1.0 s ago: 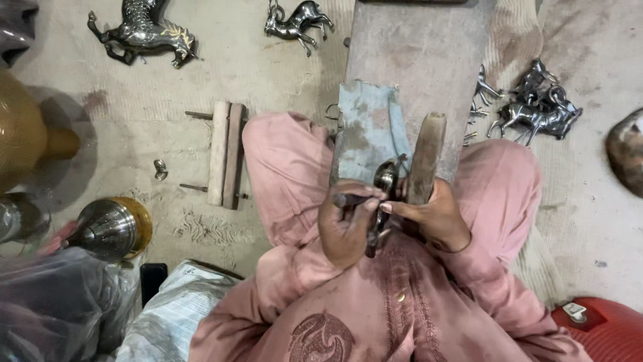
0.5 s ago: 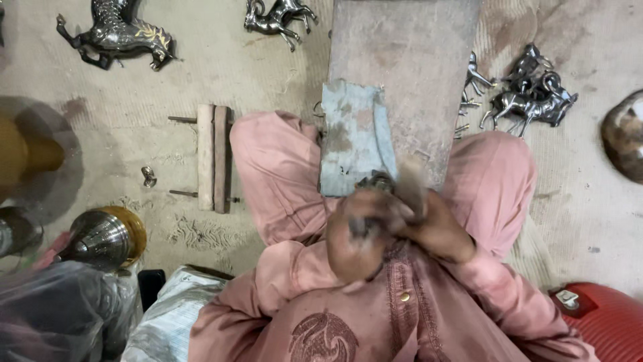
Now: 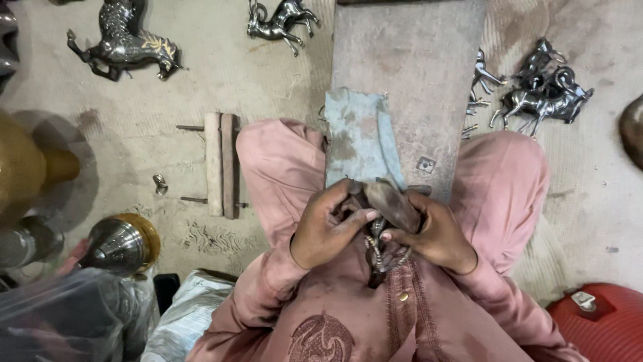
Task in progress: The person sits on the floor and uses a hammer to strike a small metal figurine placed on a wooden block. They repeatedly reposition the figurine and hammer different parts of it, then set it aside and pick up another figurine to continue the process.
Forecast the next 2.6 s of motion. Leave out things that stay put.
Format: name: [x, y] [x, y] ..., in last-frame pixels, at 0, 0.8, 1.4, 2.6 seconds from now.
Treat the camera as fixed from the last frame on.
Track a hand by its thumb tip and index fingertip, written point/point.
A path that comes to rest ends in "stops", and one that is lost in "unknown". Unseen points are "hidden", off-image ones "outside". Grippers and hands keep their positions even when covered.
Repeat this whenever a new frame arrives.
wooden mallet stick: [393, 206] [401, 200] [489, 201] [527, 173]
small metal punch chisel: [357, 195] [361, 203] [384, 207] [384, 204]
left hand: [374, 215]/[368, 203] [375, 228]/[373, 214] [381, 234]/[386, 207] [382, 234]/[384, 208]
right hand: [385, 238]/[387, 206] [393, 229]/[391, 193] [488, 213]/[499, 176] [494, 191]/[522, 166]

